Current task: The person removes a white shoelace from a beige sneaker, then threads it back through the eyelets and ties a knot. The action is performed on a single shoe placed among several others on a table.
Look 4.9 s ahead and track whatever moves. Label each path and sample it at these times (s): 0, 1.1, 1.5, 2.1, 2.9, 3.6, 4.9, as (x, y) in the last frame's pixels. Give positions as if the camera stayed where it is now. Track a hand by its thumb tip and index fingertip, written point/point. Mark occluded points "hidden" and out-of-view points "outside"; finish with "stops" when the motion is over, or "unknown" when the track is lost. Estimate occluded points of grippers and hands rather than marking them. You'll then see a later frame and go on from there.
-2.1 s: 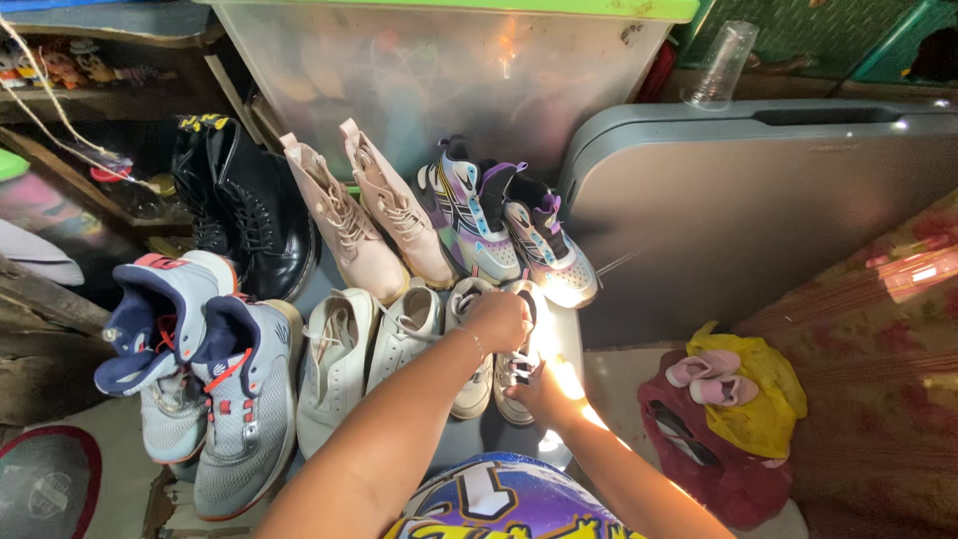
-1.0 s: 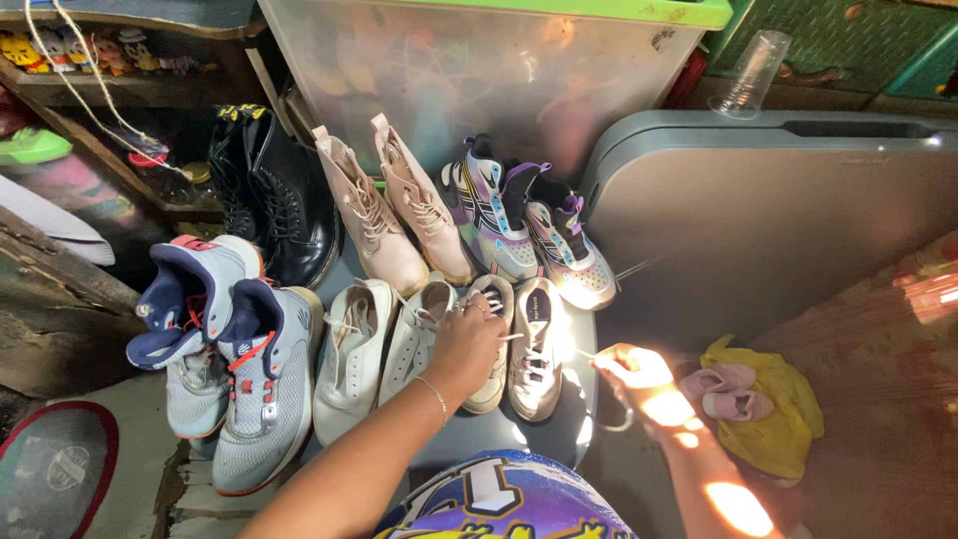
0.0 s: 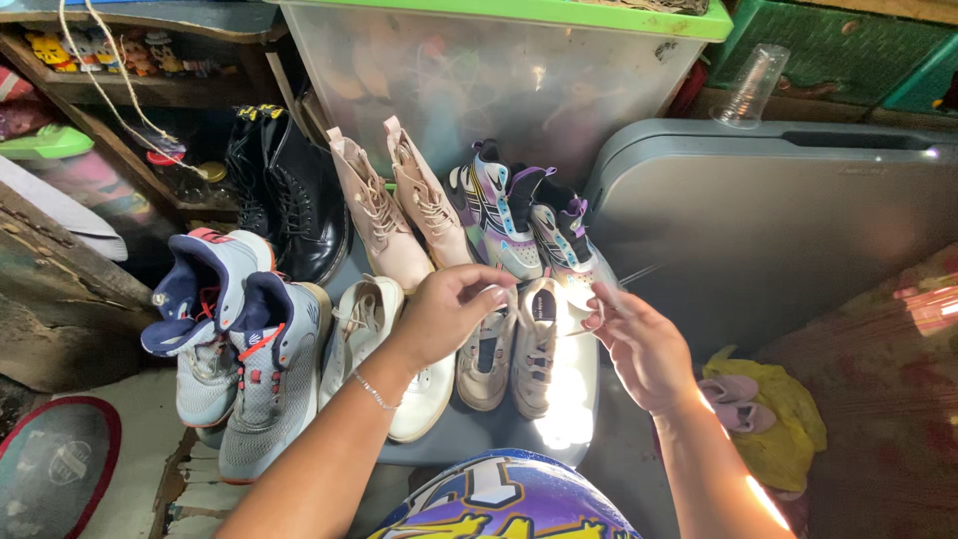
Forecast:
white shoelace: (542, 326) (560, 311) (552, 315) (548, 317) (543, 342) (544, 347) (537, 355)
left hand: (503, 298)/(512, 288) (556, 312)/(556, 305) (535, 304)/(538, 308) (536, 310)/(540, 305) (500, 328)/(505, 327) (527, 343)/(523, 347) (516, 366)/(530, 359)
right hand: (608, 318)/(593, 289) (569, 299)/(568, 308) (570, 317)/(588, 298) (563, 325)/(563, 331) (609, 364)/(612, 369) (569, 351)/(567, 354) (547, 349)/(537, 346)

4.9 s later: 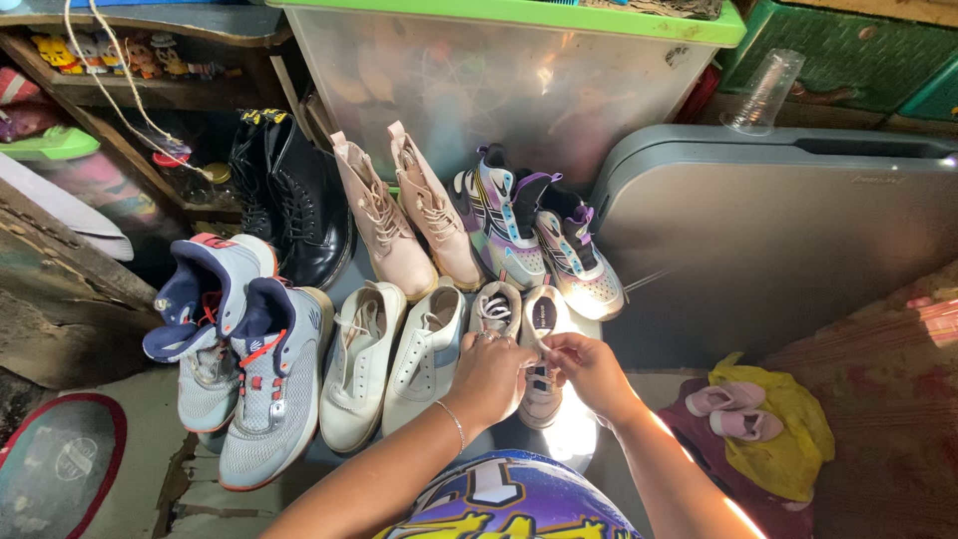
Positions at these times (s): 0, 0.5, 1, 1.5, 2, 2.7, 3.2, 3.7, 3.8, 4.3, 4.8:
white shoelace: (540, 359) (539, 363) (534, 349) (547, 340) (553, 341) (552, 347) stops
left hand: (519, 371)/(533, 364) (519, 373)/(535, 368) (525, 342)/(513, 336) (543, 358)/(552, 338) (545, 347)/(543, 337) (548, 347)/(541, 347) (547, 347)/(546, 348) (544, 344)/(542, 347) (542, 341)/(543, 342) (528, 343)/(532, 339) (536, 343)/(536, 343)
right hand: (551, 353)/(541, 350) (540, 352)/(539, 346) (539, 357)/(539, 352) (553, 342)/(549, 342) (556, 346)/(565, 334) (556, 355)/(559, 348) (549, 357)/(555, 351) (547, 356)/(555, 353) (547, 352)/(557, 352) stops

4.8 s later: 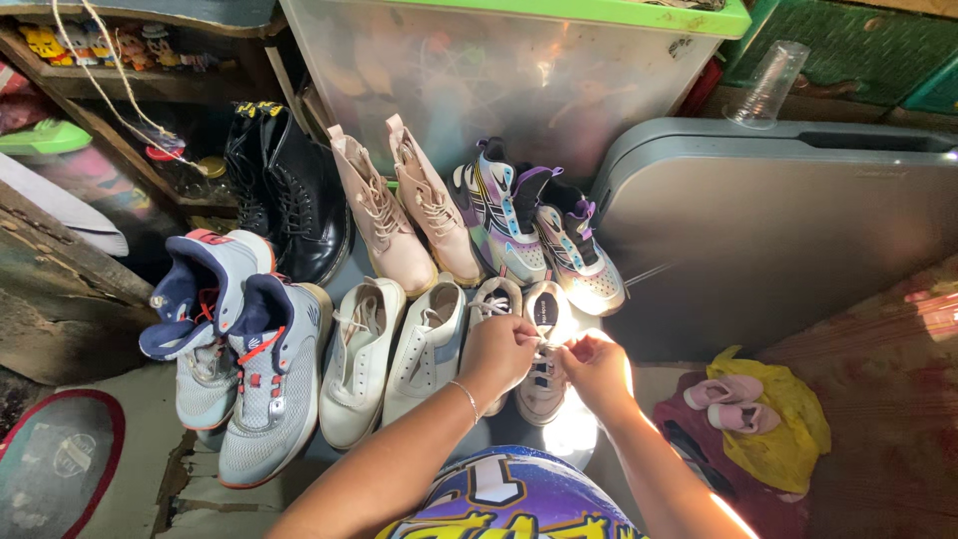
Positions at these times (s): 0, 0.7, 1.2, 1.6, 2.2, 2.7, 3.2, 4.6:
left hand: (536, 340)/(536, 339) (520, 346)/(524, 334) (517, 341)/(515, 340) (515, 327)/(506, 334) (512, 336)/(507, 335) (512, 335)/(512, 335) (501, 331)/(502, 332) (527, 305)/(526, 297)
right hand: (557, 349)/(563, 352) (569, 346)/(568, 344) (575, 352)/(574, 346) (575, 349)/(579, 347) (570, 355)/(584, 360) (579, 349)/(575, 353) (585, 351)/(588, 355) (557, 366)/(552, 370)

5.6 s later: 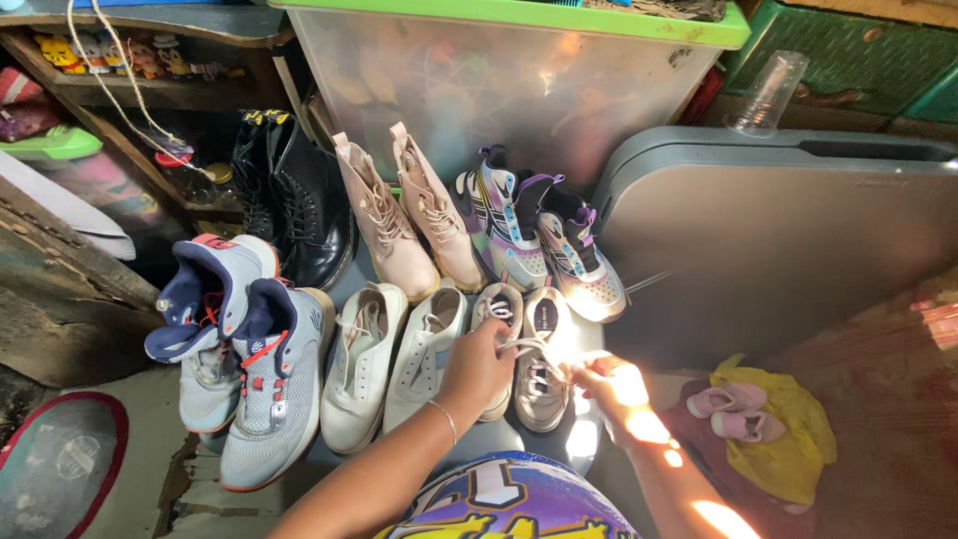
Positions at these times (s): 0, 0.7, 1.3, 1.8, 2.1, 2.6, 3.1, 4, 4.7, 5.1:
beige sneaker: (543, 361) (545, 365) (548, 365) (550, 366) (553, 364) (549, 364) (546, 363) (545, 367) (566, 370) (569, 374)
beige sneaker: (495, 344) (495, 344) (495, 344) (495, 344) (495, 344) (495, 344) (495, 344) (486, 356) (486, 356) (489, 365)
white shoelace: (540, 350) (557, 365) stops
left hand: (514, 351)/(507, 340) (533, 327)/(546, 319) (531, 330)/(534, 332) (548, 343)/(553, 340) (554, 335)/(554, 333) (547, 339)/(552, 334) (535, 320)/(537, 299) (486, 363)/(467, 341) (485, 365)/(467, 344) (485, 373)/(469, 342)
right hand: (573, 372)/(573, 373) (564, 343)/(559, 332) (570, 347)/(567, 339) (548, 413)/(560, 370) (547, 409)/(572, 363) (549, 406)/(559, 366) (545, 405)/(554, 349) (526, 396)/(551, 360) (549, 402)/(588, 357) (551, 410)/(582, 360)

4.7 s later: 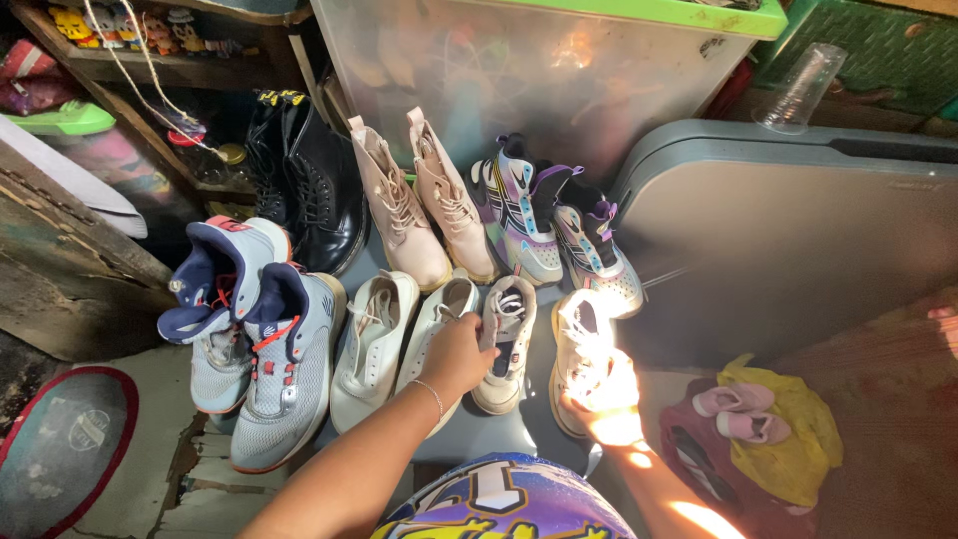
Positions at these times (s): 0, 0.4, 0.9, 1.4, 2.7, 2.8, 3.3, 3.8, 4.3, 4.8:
white shoelace: (510, 304) (510, 304) (512, 312) (504, 250) (548, 282) (562, 262) (544, 227) (484, 255) (493, 301) (457, 304)
left hand: (499, 354)/(481, 332) (499, 362)/(483, 330) (508, 326)/(501, 318) (483, 222)/(486, 229) (470, 244)/(479, 225) (529, 274)/(537, 238) (418, 201)/(427, 210) (270, 190)/(273, 217) (258, 223)/(268, 238) (349, 237)/(363, 272)
right hand: (562, 393)/(604, 349) (563, 401)/(597, 352) (622, 379)/(627, 332) (631, 342)/(631, 315) (630, 269)/(615, 265) (601, 271)/(588, 271) (666, 264)/(655, 264) (689, 311)/(683, 311) (714, 320)/(716, 328) (661, 325)/(637, 335)

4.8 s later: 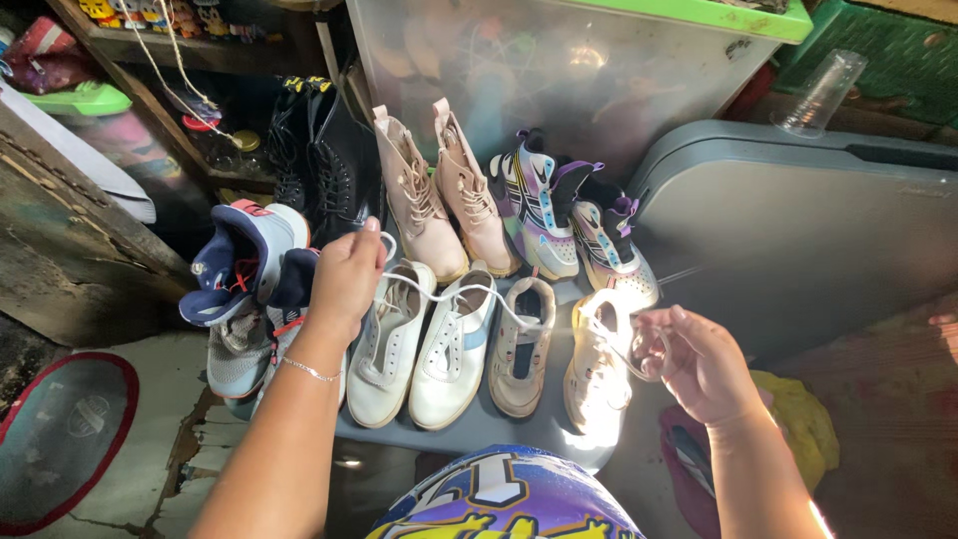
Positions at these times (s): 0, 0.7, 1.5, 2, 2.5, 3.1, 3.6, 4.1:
white shoelace: (479, 290) (511, 454) (514, 465) (514, 476) (505, 471) stops
left hand: (374, 221)/(386, 256) (506, 369)/(516, 358) (520, 372)/(526, 357) (538, 370)/(525, 367) (536, 365)/(522, 369) (535, 366)/(522, 372) (536, 368)/(523, 373) (514, 391)/(525, 370)
right hand: (681, 317)/(655, 326) (548, 402)/(549, 406) (541, 397)/(541, 396) (538, 399)/(540, 402) (534, 397)/(535, 399) (532, 394)/(539, 390) (540, 392)/(563, 387) (535, 378)/(544, 381)

